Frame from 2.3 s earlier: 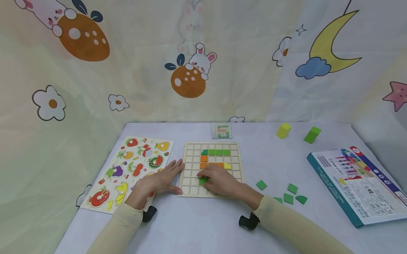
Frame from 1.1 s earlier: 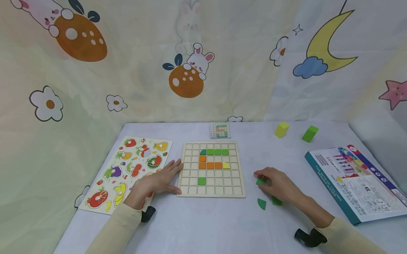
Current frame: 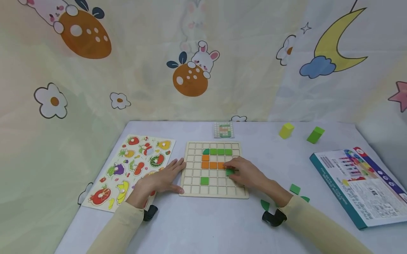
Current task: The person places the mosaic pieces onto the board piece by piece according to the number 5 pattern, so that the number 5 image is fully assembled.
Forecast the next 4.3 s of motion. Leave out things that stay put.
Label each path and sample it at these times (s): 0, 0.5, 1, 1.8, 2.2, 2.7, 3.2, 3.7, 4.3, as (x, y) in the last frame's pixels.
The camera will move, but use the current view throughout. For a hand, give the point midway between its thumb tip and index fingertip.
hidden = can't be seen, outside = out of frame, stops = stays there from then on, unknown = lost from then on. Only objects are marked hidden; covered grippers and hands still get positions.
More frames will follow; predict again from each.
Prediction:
green square tile: (280, 203) (280, 203) (280, 203) (280, 203) (280, 203) (280, 202) (271, 194) (234, 181) (230, 180)
right hand: (227, 173) (227, 174) (265, 171) (295, 187) (293, 188) (277, 200) (267, 193) (231, 180) (226, 182)

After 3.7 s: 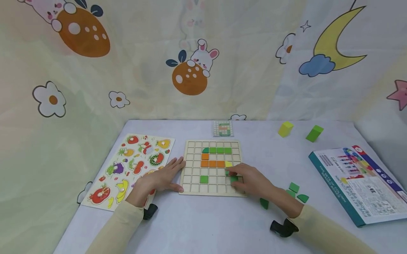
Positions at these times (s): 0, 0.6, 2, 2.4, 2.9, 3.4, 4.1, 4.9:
green square tile: (291, 193) (291, 193) (291, 193) (285, 190) (242, 184) (221, 188) stops
right hand: (231, 179) (226, 181) (289, 193) (282, 189) (240, 184) (218, 189) (223, 188) (294, 186)

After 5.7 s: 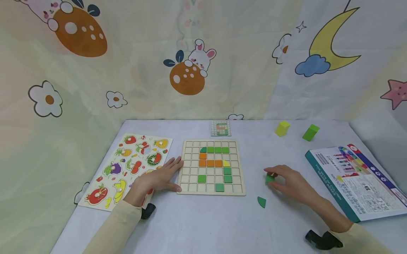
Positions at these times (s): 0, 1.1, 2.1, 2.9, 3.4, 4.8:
green square tile: (270, 179) (210, 187) stops
green quarter-circle tile: (299, 196) (299, 196) (299, 196) (294, 198) (290, 196) (229, 187)
right hand: (268, 179) (207, 189) (296, 189) (298, 196) (290, 197) (226, 188)

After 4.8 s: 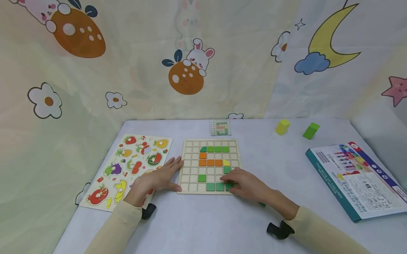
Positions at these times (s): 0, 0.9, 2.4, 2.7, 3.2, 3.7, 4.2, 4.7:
green quarter-circle tile: (263, 205) (263, 205) (240, 192) (211, 184) (202, 185) stops
right hand: (226, 187) (236, 184) (239, 194) (210, 187) (199, 188) (198, 188) (202, 183) (237, 170)

